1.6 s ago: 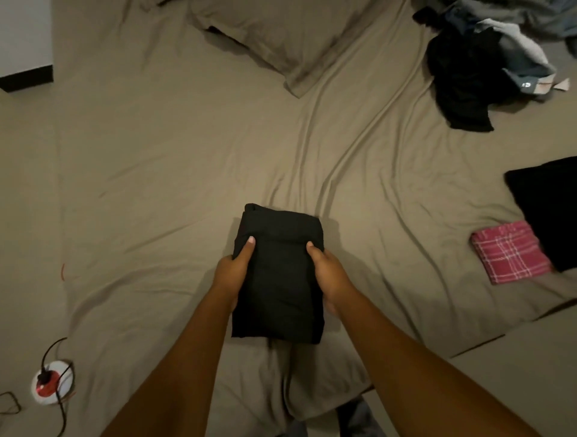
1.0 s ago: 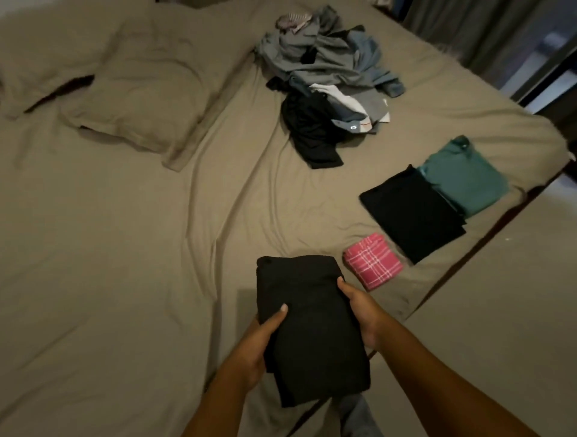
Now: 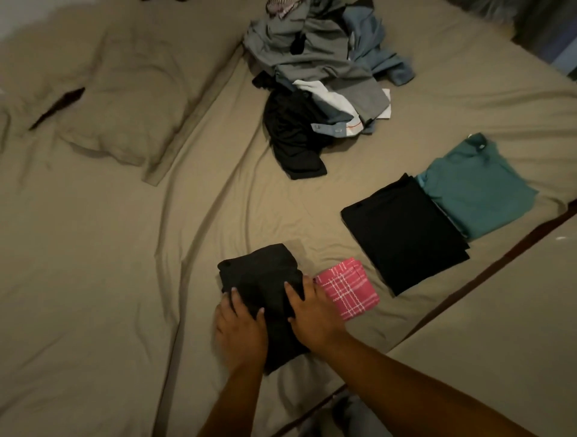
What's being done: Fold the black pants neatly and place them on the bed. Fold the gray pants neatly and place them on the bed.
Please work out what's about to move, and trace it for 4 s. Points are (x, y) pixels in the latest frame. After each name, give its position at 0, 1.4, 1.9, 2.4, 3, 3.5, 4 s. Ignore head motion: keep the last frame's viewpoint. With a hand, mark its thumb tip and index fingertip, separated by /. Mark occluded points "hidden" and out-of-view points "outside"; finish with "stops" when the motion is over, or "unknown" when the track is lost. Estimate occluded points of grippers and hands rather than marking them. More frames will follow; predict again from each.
folded black pants: (269, 302) (257, 268) (257, 268) (257, 268) (257, 268) hidden hidden
blue-gray pants: (332, 111) (332, 111) (340, 110) (361, 129) (435, 30) hidden hidden
left hand: (267, 312)/(234, 294) (367, 157)/(345, 136) (354, 125)/(346, 124) (385, 154)/(387, 149) (455, 38)/(398, 33) unknown
right hand: (288, 316)/(289, 280) (377, 176)/(380, 148) (367, 186)/(366, 160) (390, 103)/(367, 115) (454, 48)/(440, 28) unknown

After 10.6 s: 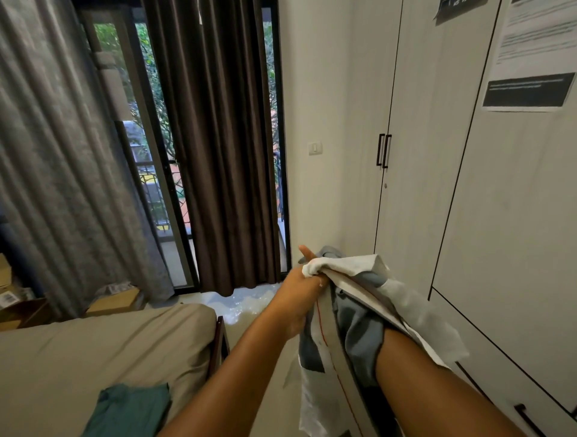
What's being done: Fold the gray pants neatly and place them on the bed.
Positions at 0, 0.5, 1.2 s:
blue-gray pants: (356, 338) (330, 344) (296, 353)

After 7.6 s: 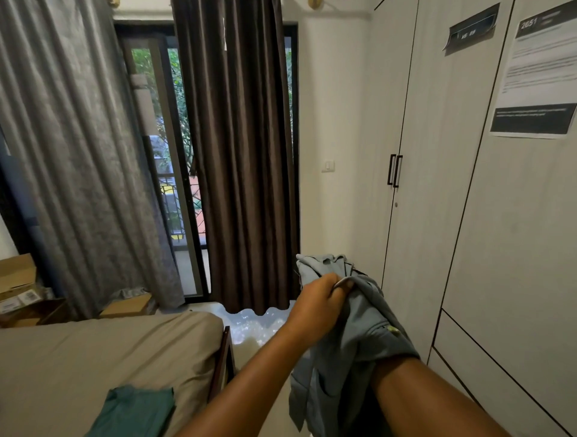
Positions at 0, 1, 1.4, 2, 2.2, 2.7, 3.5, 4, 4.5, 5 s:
blue-gray pants: (347, 347) (275, 326) (255, 320) (304, 323) (326, 337) (290, 352) (281, 310) (296, 333) (316, 341) (354, 312)

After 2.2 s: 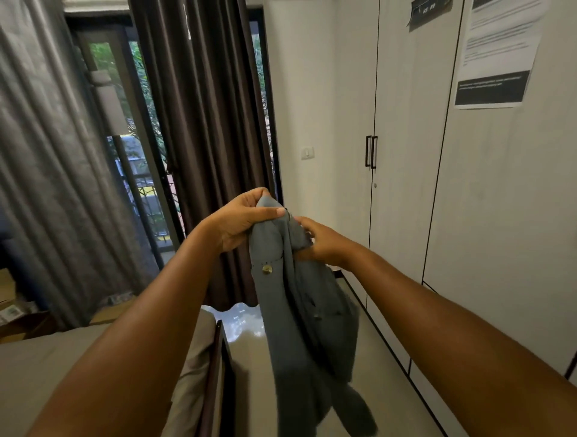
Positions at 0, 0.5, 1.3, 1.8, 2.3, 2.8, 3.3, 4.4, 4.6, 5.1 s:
blue-gray pants: (302, 315) (269, 334) (255, 295) (270, 315) (289, 319) (321, 287) (311, 277) (255, 295) (249, 289) (231, 333)
left hand: (285, 213)/(273, 210) (229, 233)/(222, 233) (138, 225)/(130, 224) (143, 230)/(147, 233) (170, 204)/(171, 204) (192, 179)/(166, 202) (177, 228)/(148, 234) (228, 141)/(244, 151) (227, 173)/(215, 158) (207, 238)/(204, 209)
right hand: (289, 255)/(287, 225) (301, 295)/(308, 290) (332, 181)/(344, 195) (361, 195)/(354, 204) (370, 205)/(361, 208) (377, 156)/(382, 174) (379, 139)/(373, 156) (226, 181)/(225, 170) (241, 165)/(230, 164) (238, 176)/(221, 181)

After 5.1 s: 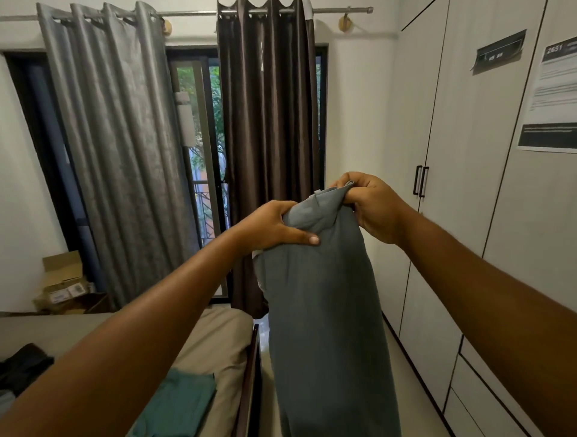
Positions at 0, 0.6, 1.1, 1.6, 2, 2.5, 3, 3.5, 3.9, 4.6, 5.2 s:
blue-gray pants: (326, 320) (298, 404) outside hidden hidden hidden hidden hidden hidden hidden hidden
left hand: (314, 241)/(307, 218) (286, 286)/(276, 261) outside unknown
right hand: (341, 195)/(331, 198) (291, 266)/(287, 225) outside unknown

